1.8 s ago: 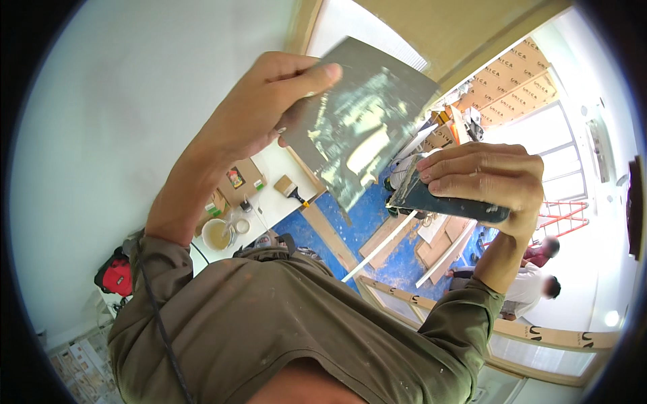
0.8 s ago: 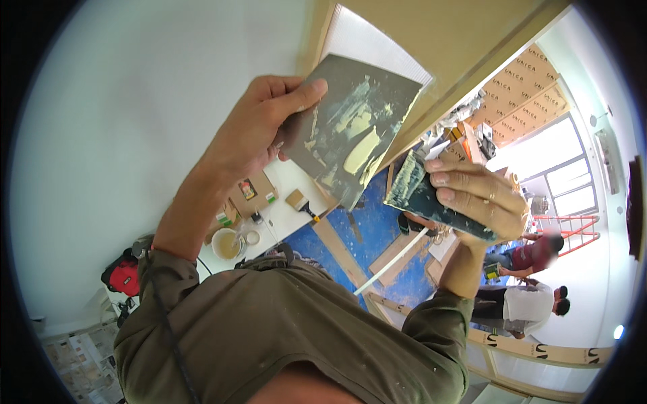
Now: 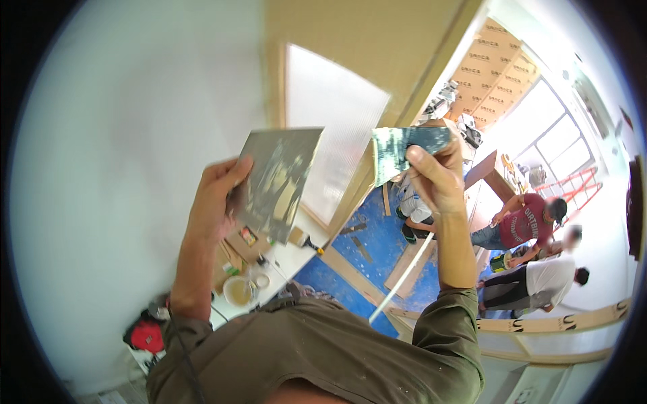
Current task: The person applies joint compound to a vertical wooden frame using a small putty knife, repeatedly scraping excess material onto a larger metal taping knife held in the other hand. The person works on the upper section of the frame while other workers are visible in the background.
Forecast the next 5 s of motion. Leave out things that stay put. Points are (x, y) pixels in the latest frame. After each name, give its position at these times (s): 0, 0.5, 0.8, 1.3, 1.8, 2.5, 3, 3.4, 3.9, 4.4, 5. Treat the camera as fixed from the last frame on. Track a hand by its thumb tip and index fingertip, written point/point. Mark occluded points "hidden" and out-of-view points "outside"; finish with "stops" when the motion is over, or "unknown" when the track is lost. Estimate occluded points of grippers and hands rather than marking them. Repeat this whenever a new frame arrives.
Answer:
wide metal taping knife: (275, 182) (273, 159) (278, 156) (290, 70) outside outside outside outside (295, 28) (293, 36) (287, 56)
small dark blue putty knife: (407, 149) (542, 11) hidden hidden hidden hidden hidden hidden hidden hidden hidden
left hand: (246, 158)/(260, 165) (252, 145)/(263, 150) (256, 143)/(265, 148) (265, 51)/(277, 60) outside outside outside outside outside/(279, 19) (269, 8)/(277, 28) (257, 34)/(272, 49)
right hand: (410, 152)/(409, 141) (542, 16)/(540, 11) unknown

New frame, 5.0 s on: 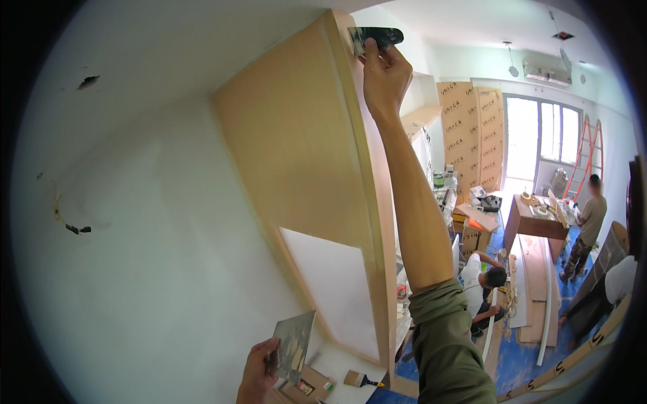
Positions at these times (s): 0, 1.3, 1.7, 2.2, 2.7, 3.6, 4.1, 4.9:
wide metal taping knife: (291, 345) (297, 348) (295, 351) (295, 351) (292, 350) (286, 349) (282, 354) (286, 364)
small dark blue putty knife: (374, 38) (349, 13) (349, 15) (343, 18) (376, 25) (375, 63) (378, 48) (361, 51)
left hand: (271, 340)/(282, 342) (276, 343)/(290, 345) (276, 345)/(287, 347) (276, 344)/(287, 346) (275, 344)/(286, 346) (267, 347)/(278, 347) (263, 351)/(273, 351) (266, 360)/(276, 360)
right hand: (368, 42)/(365, 44) (344, 24)/(347, 29) (344, 26)/(349, 31) (340, 33)/(343, 33) (373, 29)/(368, 34) (371, 70)/(365, 68) (373, 57)/(373, 52) (362, 54)/(359, 57)

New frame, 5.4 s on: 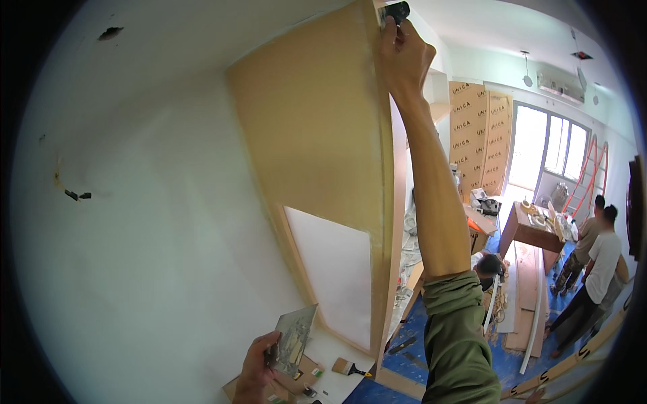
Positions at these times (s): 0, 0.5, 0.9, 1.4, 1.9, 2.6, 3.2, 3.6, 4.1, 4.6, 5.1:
wide metal taping knife: (292, 340) (295, 339) (294, 340) (288, 339) (289, 340) (310, 340) (316, 348) (305, 351) (332, 315) (314, 322) (293, 329)
small dark blue putty knife: (394, 13) (391, 13) (379, 17) (408, 17) (399, 50) (437, 180) (407, 276) (415, 242) (354, 320) (374, 329) (325, 353)
left hand: (272, 334)/(284, 336) (274, 331)/(288, 335) (273, 334)/(286, 336) (269, 333)/(280, 334) (269, 337)/(279, 337) (295, 335)/(303, 338) (299, 341)/(307, 346) (288, 345)/(297, 344) (307, 307)/(321, 312) (285, 300)/(291, 318) (281, 307)/(281, 326)
right hand: (387, 21)/(388, 29) (385, 25)/(387, 33) (379, 27)/(379, 26) (403, 21)/(400, 22) (401, 55)/(395, 57) (436, 182)/(433, 181) (407, 279)/(407, 279) (415, 247)/(413, 238) (350, 322)/(350, 313) (370, 332)/(373, 329) (340, 360)/(332, 348)

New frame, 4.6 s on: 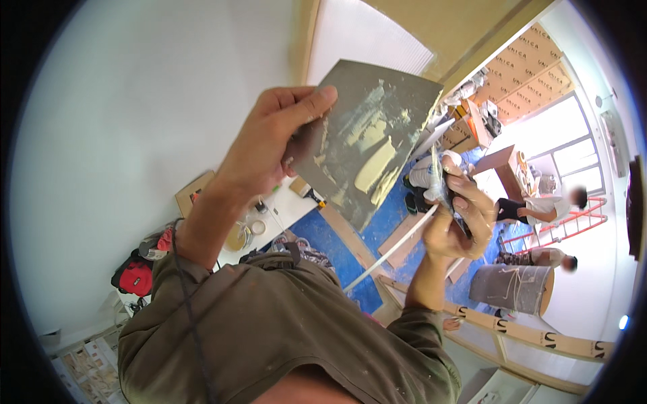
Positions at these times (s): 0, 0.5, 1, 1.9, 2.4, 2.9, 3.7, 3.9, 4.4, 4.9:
wide metal taping knife: (366, 139) (328, 141) (290, 122) (282, 124) (300, 125) (300, 125) (296, 129) (285, 122) (275, 117) (295, 130)
small dark blue putty knife: (447, 192) (381, 204) (409, 154) (584, 49) hidden hidden hidden (588, 56) hidden (558, 54)
left hand: (330, 86)/(326, 120) (319, 95)/(304, 131) (263, 89)/(265, 106) (263, 106)/(272, 112) (281, 99)/(291, 108) (281, 104)/(293, 111) (276, 105)/(287, 113) (270, 103)/(280, 111) (258, 102)/(265, 107) (278, 111)/(287, 119)
right hand: (438, 192)/(445, 192) (408, 229)/(405, 205) (410, 157)/(424, 140) (573, 37)/(576, 40) unknown

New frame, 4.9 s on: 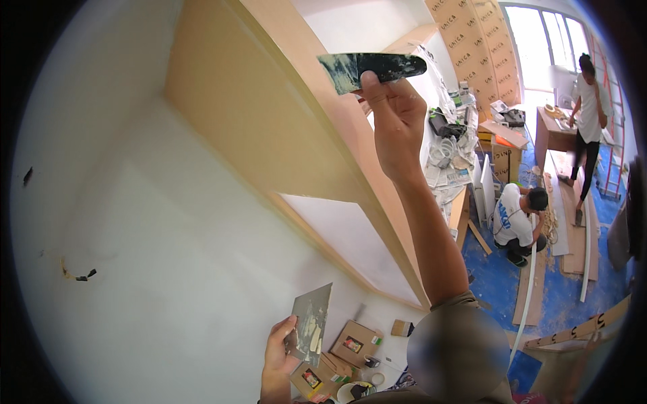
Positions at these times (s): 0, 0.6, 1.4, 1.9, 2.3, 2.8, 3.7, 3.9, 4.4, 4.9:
wide metal taping knife: (309, 323) (316, 325) (335, 313) (334, 312) (334, 308) (317, 310) (325, 314) (331, 313) (331, 313) (339, 312)
small dark blue putty knife: (370, 70) outside outside outside outside (299, 13) outside outside (300, 4) (286, 9)
left hand: (288, 318)/(300, 318) (295, 321)/(304, 320) (315, 306)/(323, 307) (315, 303)/(326, 305) (315, 300)/(326, 301) (298, 304)/(312, 303) (306, 309)/(319, 306) (309, 308)/(323, 308) (312, 307)/(324, 309) (319, 305)/(330, 305)
right hand: (366, 76)/(355, 88) (282, 2)/(285, 7) (269, 2)/outside (265, 9)/(276, 9) outside (321, 19)/(299, 10) (297, 11)/(300, 15) (293, 15)/(299, 15) (293, 20)/(302, 21) (287, 30)/(289, 15)

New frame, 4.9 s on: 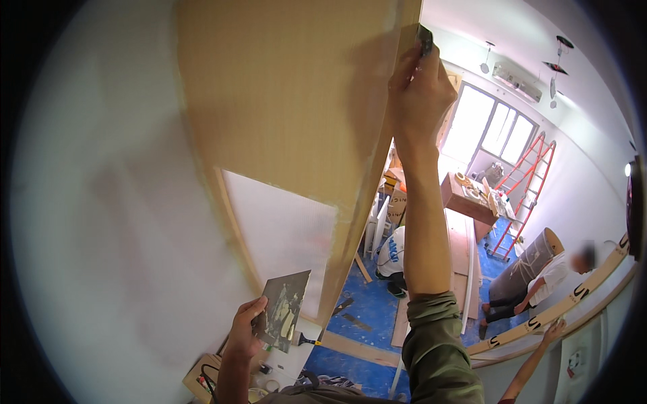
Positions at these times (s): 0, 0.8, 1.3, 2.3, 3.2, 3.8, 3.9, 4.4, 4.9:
wide metal taping knife: (283, 309) (258, 309) (274, 319) (278, 324) (340, 288) (310, 303) (307, 305) (269, 302) (273, 303)
small dark blue putty knife: (425, 39) (416, 42) (436, 100) (435, 97) (371, 299) (373, 328) (364, 328) (382, 254) (450, 75)
left hand: (261, 299)/(272, 301) (239, 303)/(251, 305) (255, 313)/(263, 313) (257, 318)/(265, 320) (303, 263)/(318, 270) (280, 286)/(290, 301) (277, 286)/(287, 301) (237, 290)/(250, 295) (247, 292)/(260, 297)
right hand: (412, 50)/(419, 43) (416, 50)/(415, 34) (434, 106)/(419, 103) (431, 103)/(422, 100) (369, 300)/(371, 300) (385, 328)/(387, 322) (379, 328)/(379, 322) (388, 264)/(395, 248) (443, 82)/(442, 77)

